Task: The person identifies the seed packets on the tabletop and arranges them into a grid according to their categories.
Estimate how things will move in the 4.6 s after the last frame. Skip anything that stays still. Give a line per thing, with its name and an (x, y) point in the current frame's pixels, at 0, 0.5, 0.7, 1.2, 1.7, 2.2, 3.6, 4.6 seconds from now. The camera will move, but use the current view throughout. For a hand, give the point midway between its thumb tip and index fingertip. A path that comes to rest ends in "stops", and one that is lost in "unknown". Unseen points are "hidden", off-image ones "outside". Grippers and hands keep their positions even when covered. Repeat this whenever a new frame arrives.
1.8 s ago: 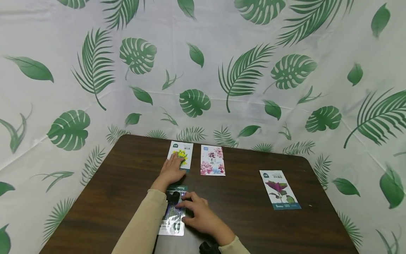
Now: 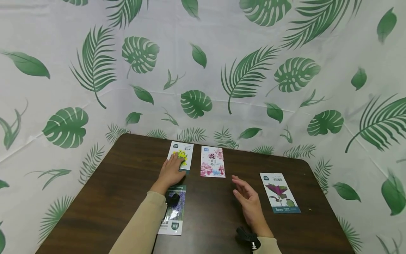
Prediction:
seed packet with magenta leafy plant: (280, 193) (280, 193) (280, 193) (280, 193) (279, 192) (280, 192) (273, 194) (261, 198)
right hand: (236, 185) (253, 187) (260, 189) (269, 188) (281, 187) (277, 191) (265, 194) (256, 195)

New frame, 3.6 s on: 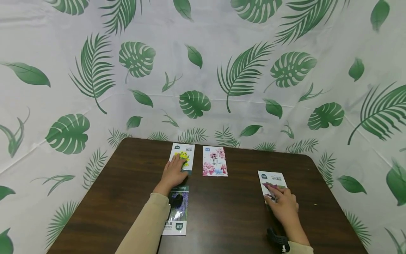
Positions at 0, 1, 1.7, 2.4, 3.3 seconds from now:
seed packet with magenta leafy plant: (276, 190) (263, 195) (246, 201) (233, 204) (221, 206)
right hand: (268, 191) (258, 192) (241, 199) (230, 206) (220, 212)

